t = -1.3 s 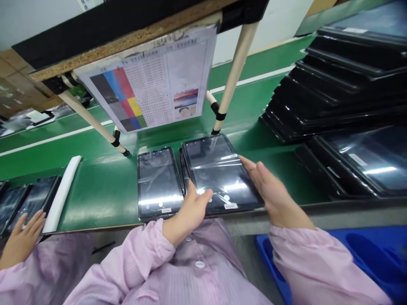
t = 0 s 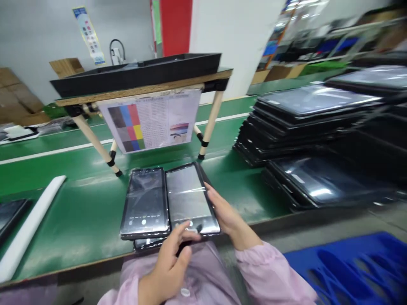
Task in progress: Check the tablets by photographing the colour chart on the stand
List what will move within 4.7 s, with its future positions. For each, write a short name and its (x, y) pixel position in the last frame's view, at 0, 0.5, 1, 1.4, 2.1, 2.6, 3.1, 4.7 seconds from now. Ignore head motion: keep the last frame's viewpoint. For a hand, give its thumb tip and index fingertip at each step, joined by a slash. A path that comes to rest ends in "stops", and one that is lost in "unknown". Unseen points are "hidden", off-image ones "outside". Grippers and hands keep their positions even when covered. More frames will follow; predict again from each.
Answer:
black tablet in plastic film: (146, 202) (146, 202) (146, 202) (146, 202) (146, 202) (146, 202) (146, 202) (153, 182)
black tablet in plastic film: (191, 199) (185, 193) (144, 180) (146, 182) (145, 195) (190, 200) (199, 195) (188, 204)
left hand: (185, 244)/(187, 222) (155, 223)/(145, 196) (148, 220)/(103, 200) (151, 218)/(106, 201) (104, 227)/(112, 203) (146, 208)/(140, 193) (180, 200)/(173, 191) (132, 217)/(111, 195)
right hand: (203, 189)/(198, 183) (205, 201)/(215, 167) (189, 175)/(175, 160) (184, 177)/(167, 172) (193, 185)/(171, 173) (221, 178)/(215, 150) (219, 162)/(213, 160) (182, 179)/(166, 186)

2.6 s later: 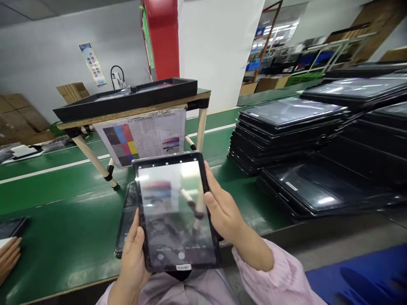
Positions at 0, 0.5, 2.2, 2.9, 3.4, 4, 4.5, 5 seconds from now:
black tablet in plastic film: (127, 219) (127, 219) (137, 198) (145, 187) (143, 187) (144, 215) (149, 219) (151, 216)
black tablet in plastic film: (176, 212) (193, 206) (175, 216) stops
left hand: (139, 221)/(135, 207) (174, 212)/(169, 204) (125, 232)/(106, 209) (148, 226)/(106, 207) (140, 230)/(108, 207) (115, 229)/(118, 213) (124, 221)/(129, 214) (134, 228)/(140, 216)
right hand: (205, 189)/(201, 162) (212, 172)/(208, 171) (173, 191)/(160, 199) (173, 187)/(161, 191) (172, 189)/(158, 193) (161, 198)/(162, 165) (202, 200)/(188, 190) (191, 205)/(188, 200)

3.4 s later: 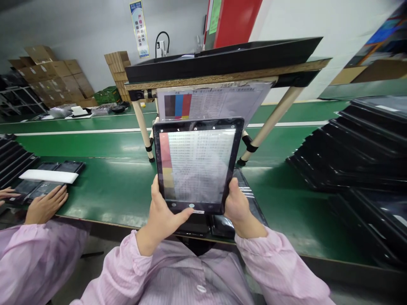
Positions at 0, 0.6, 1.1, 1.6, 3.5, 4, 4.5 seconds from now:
black tablet in plastic film: (196, 166) (196, 193) (186, 197) (188, 195) (182, 198) (164, 198) (166, 181)
black tablet in plastic film: (245, 203) (245, 203) (245, 203) (245, 203) hidden (181, 193) (187, 193)
left hand: (186, 204)/(155, 175) (159, 195)/(160, 183) (164, 191)/(166, 186) (171, 200)/(177, 192) (173, 239)/(164, 195) (165, 204)/(160, 187) (175, 200)/(168, 185)
right hand: (230, 176)/(205, 176) (231, 182)/(234, 148) (264, 199)/(240, 183) (238, 199)/(230, 192) unknown

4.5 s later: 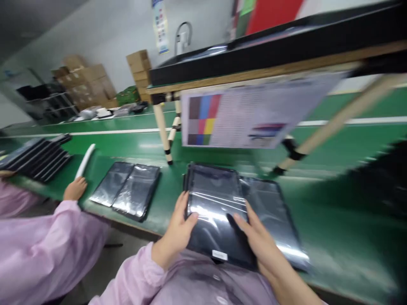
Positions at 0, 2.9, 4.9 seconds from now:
left hand: (198, 212)/(190, 193) outside (295, 268)/(301, 263)

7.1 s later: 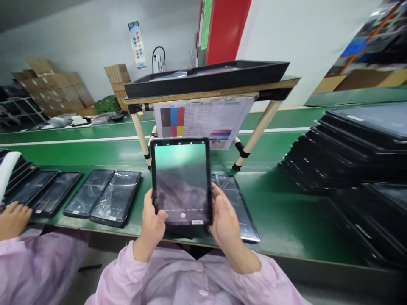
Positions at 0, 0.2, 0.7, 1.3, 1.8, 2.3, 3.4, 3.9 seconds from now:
black tablet in plastic film: (182, 181) (190, 176) (193, 176) (191, 178) (189, 180) (192, 201) (176, 193) (176, 193)
black tablet in plastic film: (235, 206) (235, 206) (235, 206) (235, 206) (235, 206) hidden (236, 210) (218, 192)
left hand: (161, 210)/(154, 188) (186, 212)/(155, 181) (186, 209)/(154, 181) (187, 212)/(152, 184) (159, 203)/(155, 184) (159, 199)/(157, 187) (222, 217)/(207, 201) (196, 210)/(178, 187)
right hand: (216, 195)/(208, 185) (220, 186)/(209, 182) (219, 188)/(206, 185) (217, 192)/(206, 188) (218, 195)/(206, 188) (222, 190)/(232, 158) (255, 201)/(250, 200) (247, 204)/(251, 183)

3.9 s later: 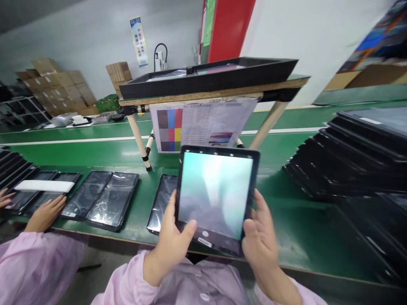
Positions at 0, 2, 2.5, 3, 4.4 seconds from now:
black tablet in plastic film: (215, 199) (182, 193) (211, 205) (230, 214) (230, 211)
left hand: (191, 218)/(174, 192) (148, 196)/(145, 183) (175, 200)/(169, 187) (214, 212)/(204, 203) (178, 212)/(182, 204)
right hand: (246, 214)/(251, 191) (224, 199)/(217, 172) (247, 193)/(248, 165) (259, 193)/(250, 181) (260, 215)/(248, 210)

